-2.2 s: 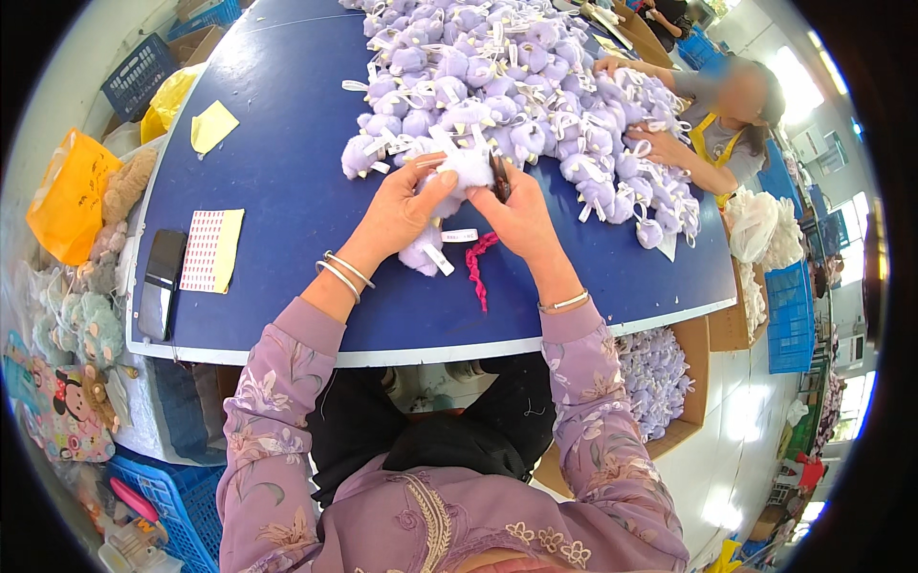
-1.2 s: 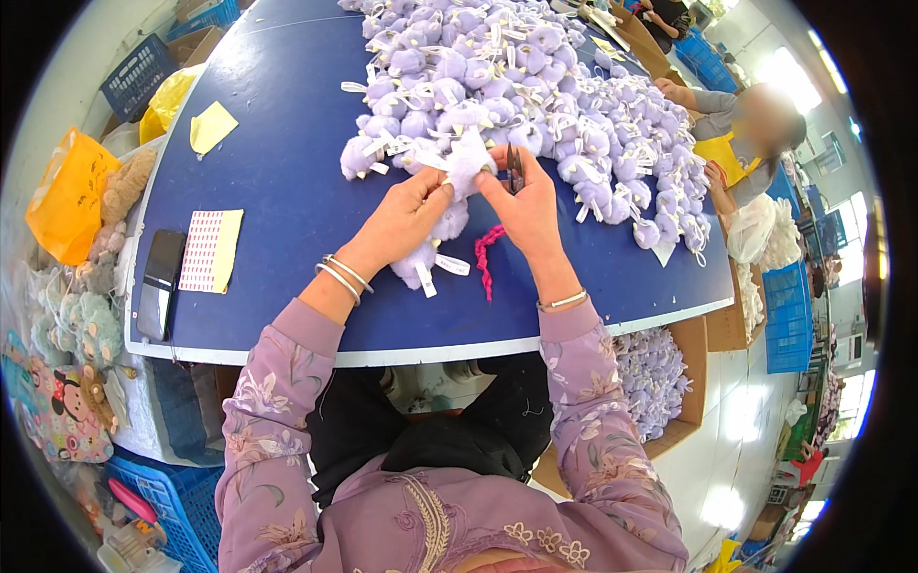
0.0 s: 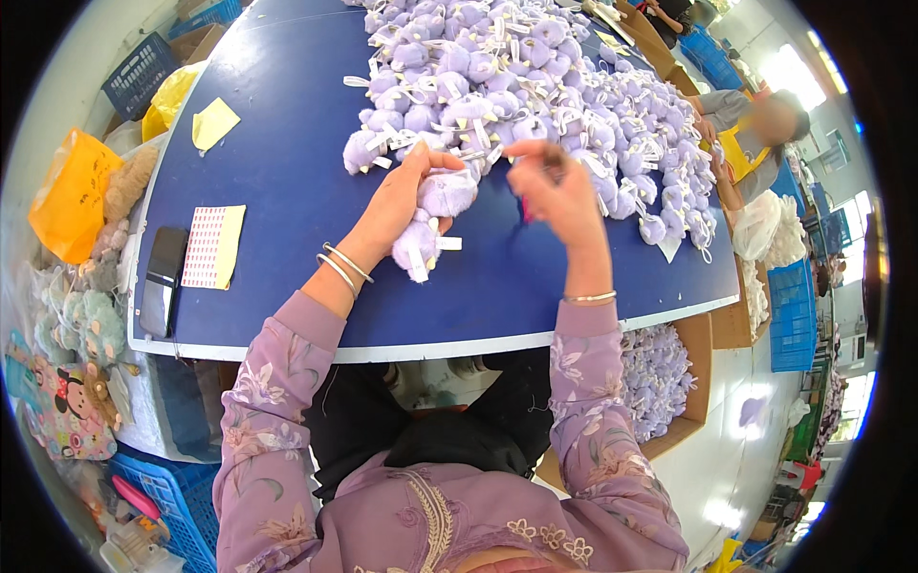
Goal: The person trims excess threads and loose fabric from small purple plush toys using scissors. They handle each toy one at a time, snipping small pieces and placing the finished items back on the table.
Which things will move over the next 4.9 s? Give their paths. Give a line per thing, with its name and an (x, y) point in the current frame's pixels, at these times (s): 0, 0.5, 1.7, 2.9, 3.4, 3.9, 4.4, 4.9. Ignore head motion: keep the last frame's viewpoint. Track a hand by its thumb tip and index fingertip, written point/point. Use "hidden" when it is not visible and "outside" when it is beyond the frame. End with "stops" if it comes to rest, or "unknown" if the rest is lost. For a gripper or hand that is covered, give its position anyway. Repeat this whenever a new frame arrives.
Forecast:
black thread snips with pink cord: (552, 166) (499, 180) (528, 171) (504, 162) (515, 169) (671, 193) (474, 183) (494, 178)
small purple plush toy: (448, 193) (463, 187) (467, 176) hidden hidden hidden hidden hidden
small purple plush toy: (416, 246) (414, 254) (421, 244) (463, 177) (453, 165) hidden hidden hidden
small purple plush toy: hidden hidden hidden hidden hidden (461, 173) (444, 187) (458, 187)
small purple plush toy: (363, 150) (363, 150) (363, 150) (363, 150) (363, 150) (377, 147) (391, 144) (413, 179)
left hand: (421, 143)/(462, 172) (445, 160)/(467, 185) (458, 191)/(450, 140) (449, 179)/(471, 155) (433, 151)/(449, 143) (373, 122)/(371, 102) (439, 207)/(442, 157) (438, 180)/(441, 173)
right hand: (521, 176)/(515, 153) (472, 188)/(481, 194) (495, 183)/(498, 174) (488, 163)/(475, 176) (478, 175)/(478, 164) (670, 171)/(652, 150) (459, 204)/(462, 178) (471, 193)/(470, 176)

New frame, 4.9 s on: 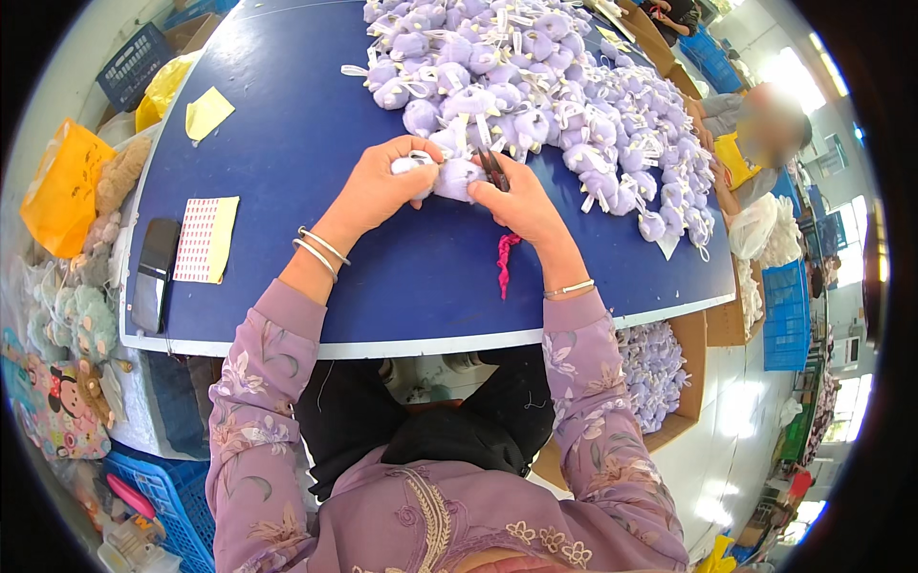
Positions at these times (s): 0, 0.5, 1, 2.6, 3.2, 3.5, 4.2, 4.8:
black thread snips with pink cord: (493, 170) (511, 160) (517, 164) (598, 150) (494, 163) (506, 164) (698, 218) (476, 185)
small purple plush toy: hidden (444, 136) (435, 133) (453, 157) (470, 175) (470, 159) hidden hidden
small purple plush toy: hidden hidden hidden (427, 227) (424, 241) (434, 241) (440, 234) (439, 201)
small purple plush toy: (412, 170) (421, 179) (417, 176) (401, 187) (416, 197) (423, 193) (422, 189) (402, 163)
left hand: (437, 172)/(440, 165) (453, 187)/(459, 158) (446, 183)/(450, 154) (403, 139)/(413, 175) (426, 148)/(450, 165) (450, 163)/(449, 160) (431, 146)/(448, 142) (405, 128)/(421, 120)
right hand: (471, 186)/(469, 169) (489, 165)/(478, 174) (481, 170)/(474, 161) (575, 140)/(555, 134) (469, 186)/(462, 180) (461, 184)/(474, 157) (748, 267)/(727, 174) (451, 209)/(448, 195)

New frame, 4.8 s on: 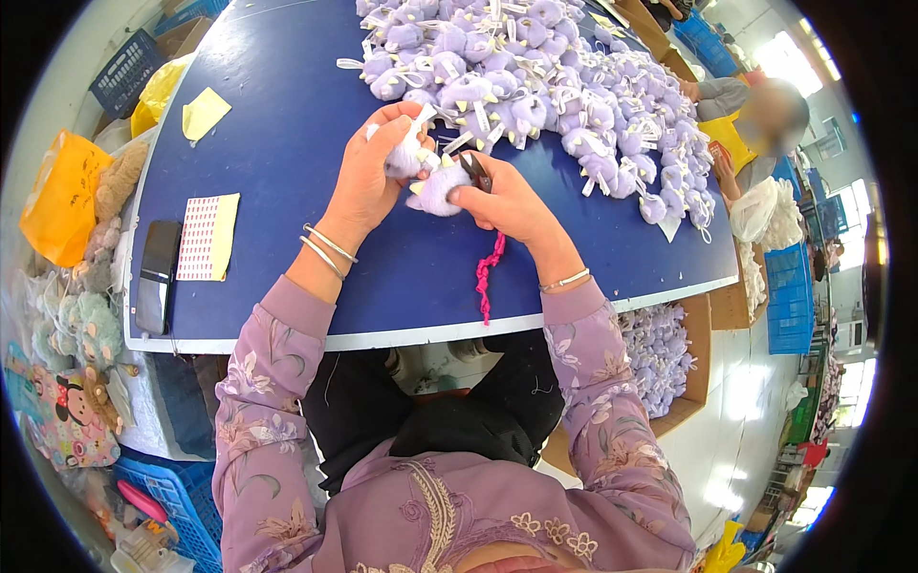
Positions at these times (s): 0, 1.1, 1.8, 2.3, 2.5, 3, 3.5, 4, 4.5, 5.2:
black thread snips with pink cord: (476, 172) (503, 162) (471, 169) (470, 164) (470, 164) (531, 148) (587, 132) (515, 153) (505, 155) (583, 131)
small purple plush toy: (440, 189) (447, 165) (440, 155) (444, 155) (445, 156) (449, 161) (456, 163) (452, 160) (453, 162) hidden
small purple plush toy: (402, 152) hidden hidden hidden hidden hidden hidden hidden hidden (428, 185)
left hand: (403, 117)/(418, 109) (455, 181)/(448, 143) (450, 173)/(434, 138) (452, 172)/(439, 138) (454, 174)/(440, 139) (457, 183)/(448, 145) (467, 182)/(465, 162) (461, 179)/(467, 159) (457, 183)/(457, 158) (416, 125)/(466, 145)
right hand: (452, 196)/(449, 182) (466, 166)/(471, 163) (459, 174)/(479, 190) (464, 171)/(485, 191) (464, 172)/(482, 190) (533, 136)/(510, 169) (561, 126)/(551, 134) (484, 162)/(484, 163) (484, 166)/(485, 163) (574, 119)/(547, 126)

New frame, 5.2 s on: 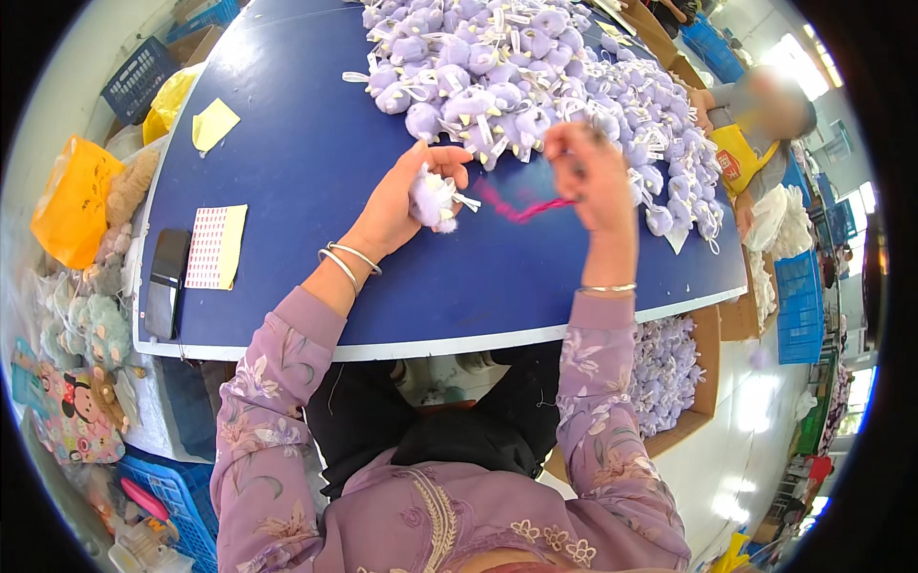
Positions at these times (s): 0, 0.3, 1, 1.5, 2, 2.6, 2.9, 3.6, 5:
black thread snips with pink cord: (585, 143) (486, 178) (517, 162) (516, 162) (515, 160) (581, 118) (554, 133) (510, 150) (545, 134)
small purple plush toy: (432, 199) (422, 192) (445, 169) (459, 177) (465, 175) hidden hidden hidden hidden
small purple plush toy: hidden hidden hidden hidden hidden hidden hidden (462, 154) (515, 150)
left hand: (419, 140)/(469, 158) (403, 131)/(452, 143) (462, 186)/(457, 139) (455, 191)/(466, 138) (437, 176)/(466, 150) (420, 142)/(413, 115) (496, 145)/(482, 85) (443, 215)/(442, 163) (459, 221)/(450, 154)
right hand: (576, 132)/(550, 139) (453, 204)/(449, 191) (490, 176)/(490, 163) (485, 173)/(484, 167) (493, 175)/(490, 176) (557, 115)/(550, 121) (536, 131)/(535, 141) (492, 152)/(492, 166) (527, 150)/(507, 122)

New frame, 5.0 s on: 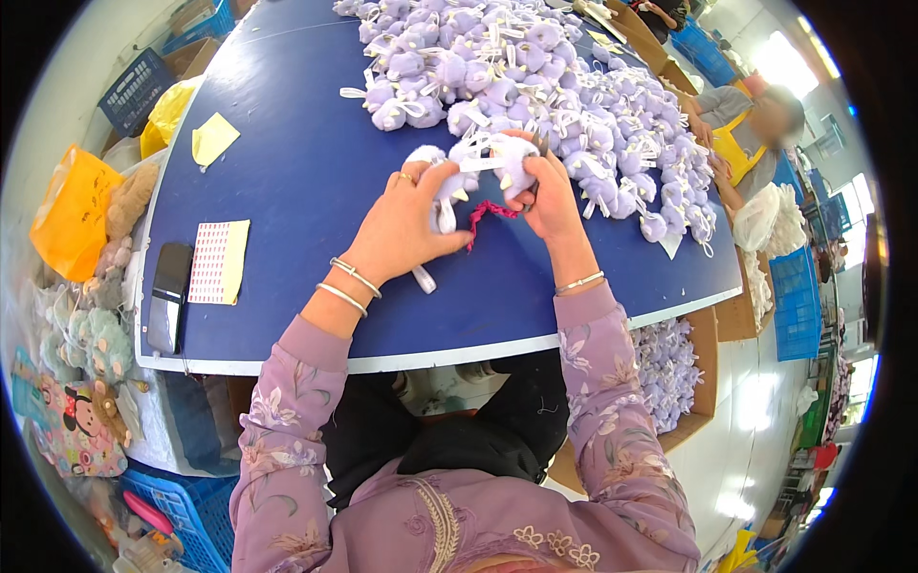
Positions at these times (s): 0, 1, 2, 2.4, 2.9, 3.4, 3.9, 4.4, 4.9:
black thread snips with pink cord: (541, 148) (508, 158) (497, 178) (490, 180) (506, 175) (511, 170) (504, 174) (498, 176) (529, 155)
small purple plush toy: (512, 163) (475, 173) (463, 163) (456, 166) (454, 168) (457, 180) (449, 194) (451, 194) (436, 174)
small purple plush toy: (448, 198) (429, 195) (428, 193) (424, 210) (423, 222) (427, 228) (425, 245) (428, 247) (423, 234)
left hand: (459, 235)/(449, 169) (456, 201)/(444, 183) (455, 199)/(442, 152) (457, 195)/(448, 158) (443, 191)/(449, 170) (460, 204)/(447, 168) (455, 195)/(461, 193) (462, 202)/(464, 200) (449, 182)/(454, 185)
right hand: (524, 163)/(504, 136) (492, 158)/(478, 165) (464, 187)/(460, 163) (464, 193)/(455, 178) (479, 188)/(469, 165) (482, 174)/(477, 178) (475, 182)/(468, 180) (472, 178)/(472, 181) (508, 151)/(501, 171)

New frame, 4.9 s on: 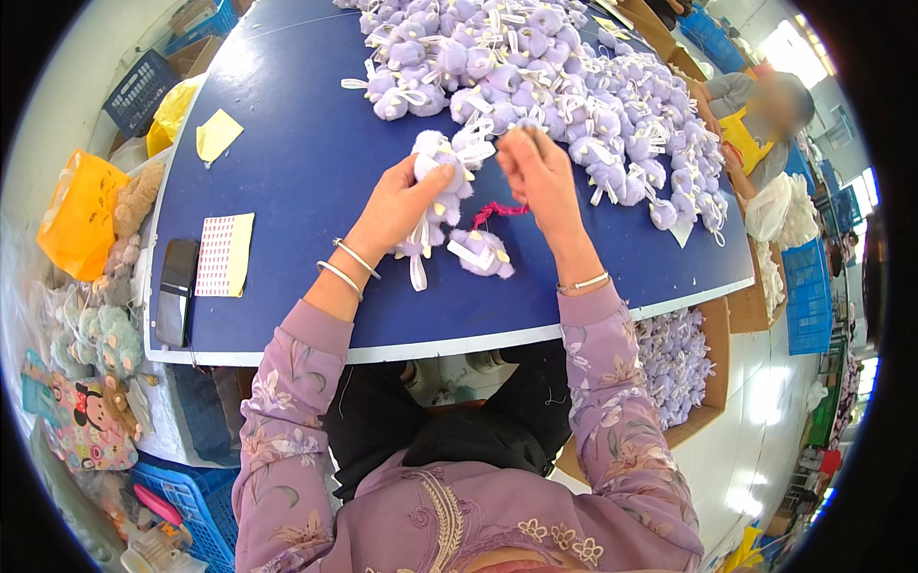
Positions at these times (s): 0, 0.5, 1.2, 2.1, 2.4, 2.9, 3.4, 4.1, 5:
black thread snips with pink cord: (531, 140) (682, 174) hidden (511, 181) (526, 173) (542, 169) (574, 153) (544, 160) (504, 175)
small purple plush toy: (483, 254) (483, 254) (474, 183) (463, 200) (472, 184) (455, 183) (459, 194) (469, 200) (457, 178)
small purple plush toy: (426, 222) (423, 216) (416, 230) (428, 250) (433, 241) (433, 241) (436, 247) (445, 246) (436, 235)
left hand: (450, 169)/(456, 172) (449, 175)/(445, 180) (449, 191)/(451, 177) (472, 231)/(479, 196) (470, 211)/(470, 186) (474, 209)/(475, 200) (473, 221)/(480, 186) (473, 221)/(479, 194) (456, 196)/(469, 195)
right hand: (509, 137)/(503, 157) (682, 142)/(643, 111) (479, 210)/(486, 183) (477, 186)/(472, 178) (492, 173)/(497, 177) (511, 164)/(506, 175) (546, 153)/(545, 146) (515, 161)/(510, 179) (492, 185)/(493, 177)

